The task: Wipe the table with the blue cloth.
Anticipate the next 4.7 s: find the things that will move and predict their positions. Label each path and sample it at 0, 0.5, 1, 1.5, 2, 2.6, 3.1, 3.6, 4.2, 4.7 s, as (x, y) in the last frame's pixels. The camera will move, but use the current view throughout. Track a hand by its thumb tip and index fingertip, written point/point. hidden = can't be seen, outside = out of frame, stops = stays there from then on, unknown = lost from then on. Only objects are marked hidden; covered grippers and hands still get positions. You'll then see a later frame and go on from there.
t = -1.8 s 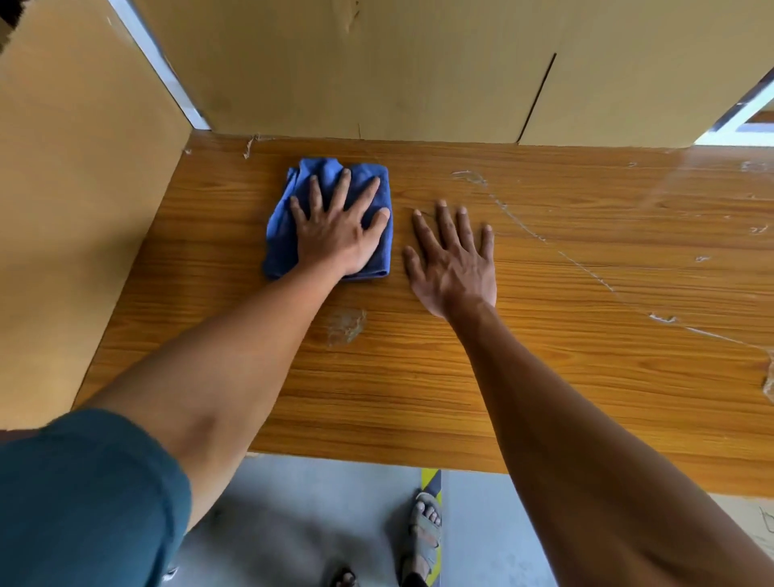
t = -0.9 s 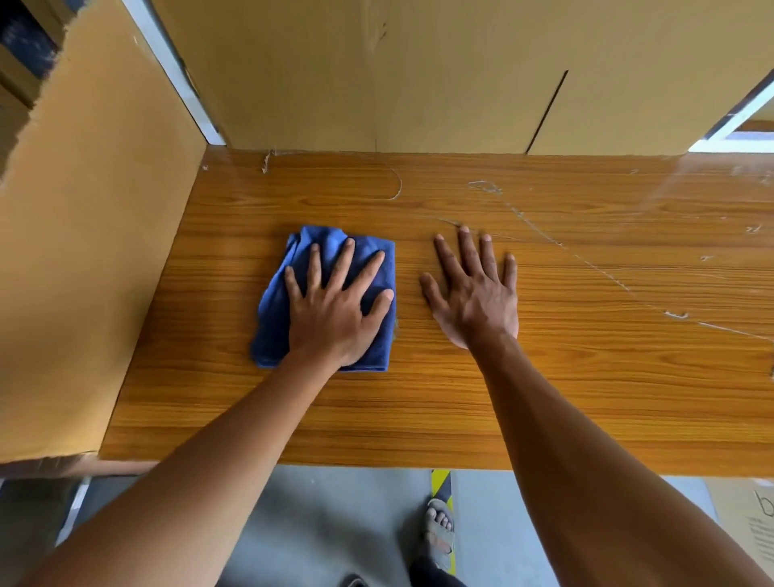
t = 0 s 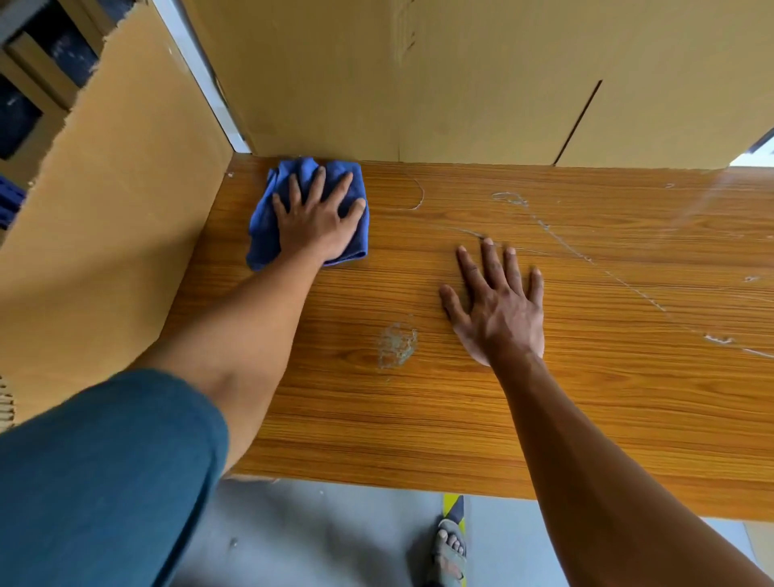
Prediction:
folded blue cloth: (311, 213) (350, 262) (360, 281) (368, 285) (364, 247) (306, 249) (303, 244) (276, 399) (282, 397) (294, 297)
left hand: (361, 201)/(344, 176) (407, 256)/(393, 221) (420, 280)/(406, 241) (426, 279)/(412, 242) (419, 237)/(402, 207) (359, 236)/(341, 207) (359, 232)/(343, 202) (341, 392)/(328, 344) (348, 388)/(335, 341) (351, 290)/(337, 255)
right hand: (449, 284)/(470, 244) (448, 283)/(469, 243) (449, 283)/(470, 243) (449, 283)/(470, 243) (448, 284)/(470, 242) (450, 285)/(471, 243) (447, 286)/(468, 245) (431, 341)/(460, 294) (429, 335)/(457, 290) (430, 334)/(458, 289)

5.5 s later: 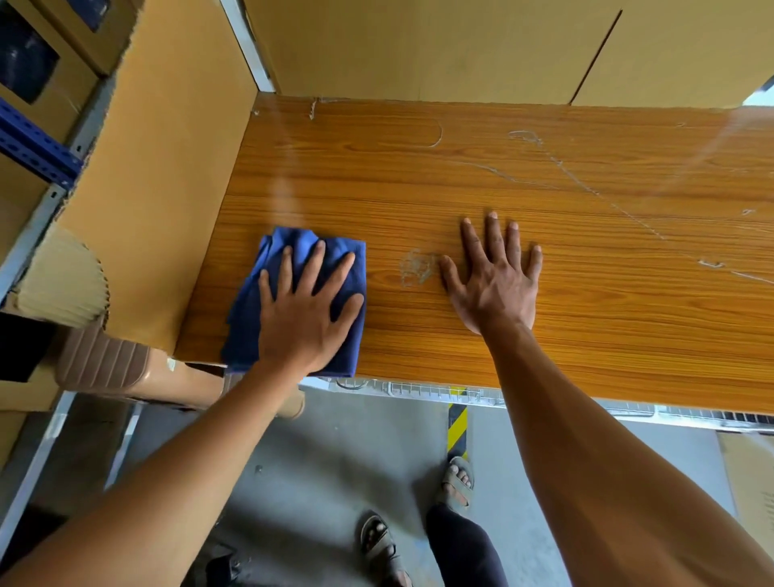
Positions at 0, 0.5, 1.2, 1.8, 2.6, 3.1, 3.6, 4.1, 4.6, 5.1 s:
folded blue cloth: (299, 301) (321, 243) (359, 265) (362, 237) (367, 318) (371, 302) (384, 274) (389, 262) (403, 198) (414, 239)
left hand: (354, 295)/(341, 257) (377, 239)/(364, 205) (415, 264)/(402, 228) (417, 230)/(399, 199) (424, 312)/(410, 269) (428, 299)/(417, 258) (437, 274)/(427, 236) (444, 260)/(428, 225) (458, 190)/(442, 159) (466, 236)/(453, 202)
right hand: (449, 255)/(475, 217) (447, 254)/(473, 216) (449, 255)/(474, 217) (458, 252)/(476, 218) (457, 253)/(475, 218) (457, 251)/(476, 217) (458, 251)/(475, 218) (472, 266)/(481, 230) (502, 208)/(516, 173) (503, 197)/(518, 164)

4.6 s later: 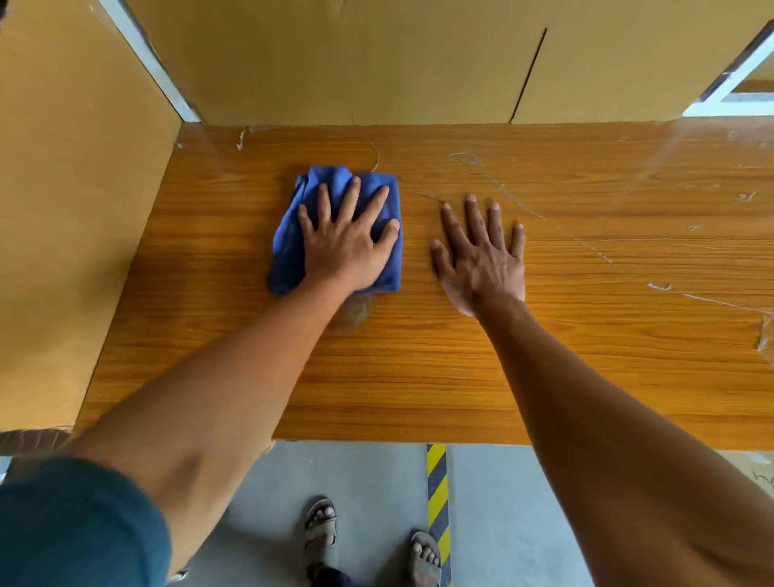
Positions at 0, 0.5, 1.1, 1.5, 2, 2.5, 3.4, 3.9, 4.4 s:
folded blue cloth: (337, 231) (349, 277) (360, 250) (374, 182) (391, 252) (406, 180) (417, 183) (419, 188) (418, 189)
left hand: (394, 220)/(378, 188) (404, 271)/(391, 233) (414, 247)/(402, 210) (427, 172)/(412, 144) (447, 244)/(431, 209) (458, 170)/(438, 142) (470, 175)/(451, 140) (475, 170)/(447, 140) (480, 169)/(443, 138)
right hand: (440, 239)/(453, 200) (441, 226)/(456, 190) (441, 224)/(457, 190) (446, 223)/(457, 189) (482, 217)/(496, 186) (529, 193)/(539, 159) stops

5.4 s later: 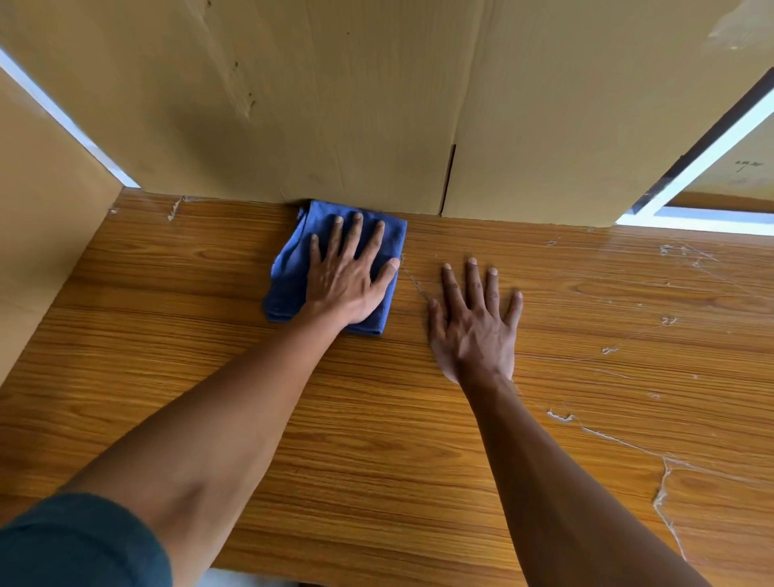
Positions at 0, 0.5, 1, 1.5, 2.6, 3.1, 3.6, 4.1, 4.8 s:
folded blue cloth: (337, 267) (335, 283) (331, 298) (330, 316) (333, 342) (320, 416) (318, 419) (316, 422) (306, 419)
left hand: (394, 258)/(377, 222) (391, 268)/(379, 237) (380, 282)/(374, 247) (381, 303)/(376, 267) (388, 332)/(382, 293) (378, 404)/(372, 356) (380, 408)/(371, 359) (377, 410)/(366, 361) (367, 406)/(356, 358)
right hand: (438, 299)/(456, 262) (439, 298)/(457, 262) (438, 298)/(457, 262) (440, 298)/(457, 261) (435, 302)/(455, 265) (424, 355)/(440, 310) stops

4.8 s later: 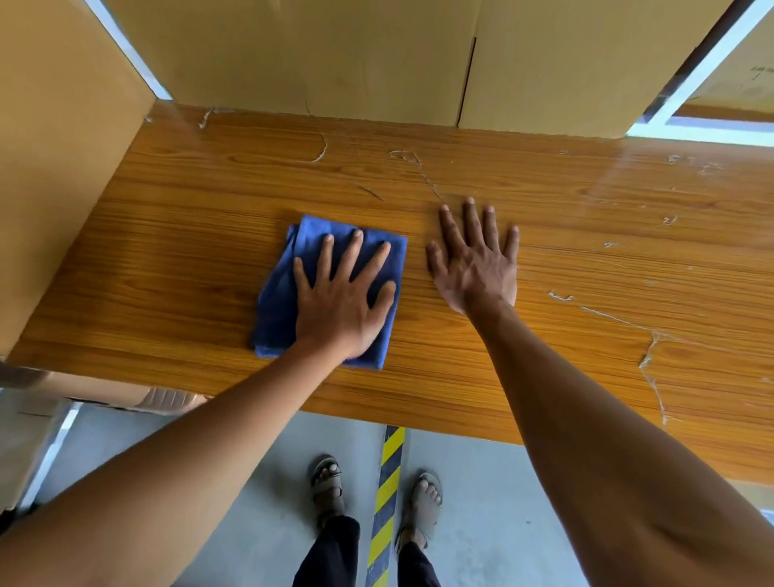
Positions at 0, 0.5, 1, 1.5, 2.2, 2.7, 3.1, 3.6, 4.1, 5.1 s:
folded blue cloth: (331, 292) (319, 342) (319, 298) (323, 283) (304, 346) (305, 330) (325, 255) (389, 315) (390, 355) (401, 329)
left hand: (386, 281)/(376, 243) (376, 335)/(366, 291) (374, 298)/(366, 258) (377, 285)/(371, 246) (362, 339)/(353, 295) (361, 325)/(354, 282) (378, 247)/(366, 215) (449, 310)/(435, 269) (450, 347)/(435, 301) (458, 321)/(443, 277)
right hand: (435, 240)/(451, 203) (425, 280)/(447, 240) (417, 291)/(445, 252) (414, 288)/(445, 253) (412, 291)/(440, 254) (411, 291)/(438, 255) (415, 291)/(438, 254) (495, 300)/(517, 261) stops

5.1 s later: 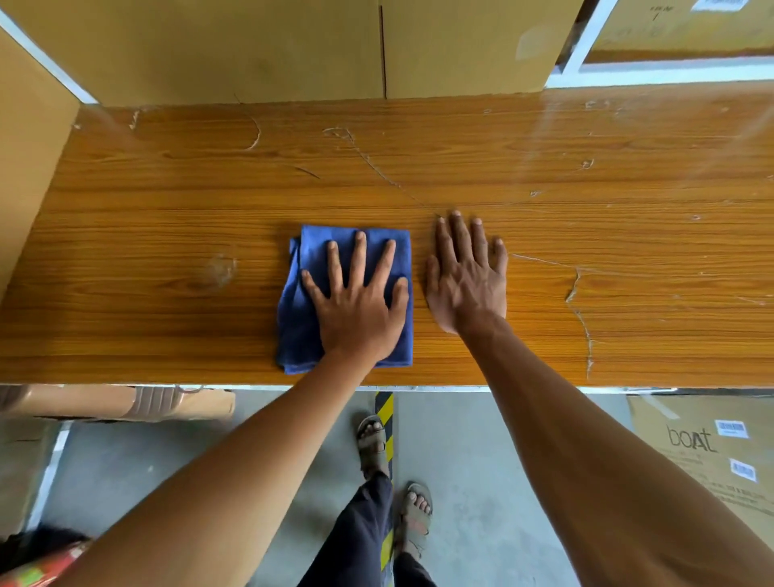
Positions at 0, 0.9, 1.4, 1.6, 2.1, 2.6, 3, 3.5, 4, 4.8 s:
folded blue cloth: (348, 298) (355, 167) (362, 155) (364, 160) (379, 157) (399, 146) (393, 140) (362, 140) (380, 136) (410, 146)
left hand: (399, 282)/(382, 244) (403, 152)/(391, 125) (411, 140)/(399, 115) (414, 143)/(399, 118) (428, 139)/(409, 116) (449, 126)/(427, 104) (440, 120)/(418, 101) (401, 118)/(388, 98) (416, 118)/(411, 95) (459, 136)/(454, 107)
right hand: (435, 255)/(450, 218) (433, 178)/(439, 144) (434, 176)/(440, 141) (434, 177)/(441, 143) (491, 175)/(493, 142) (507, 159)/(516, 125) stops

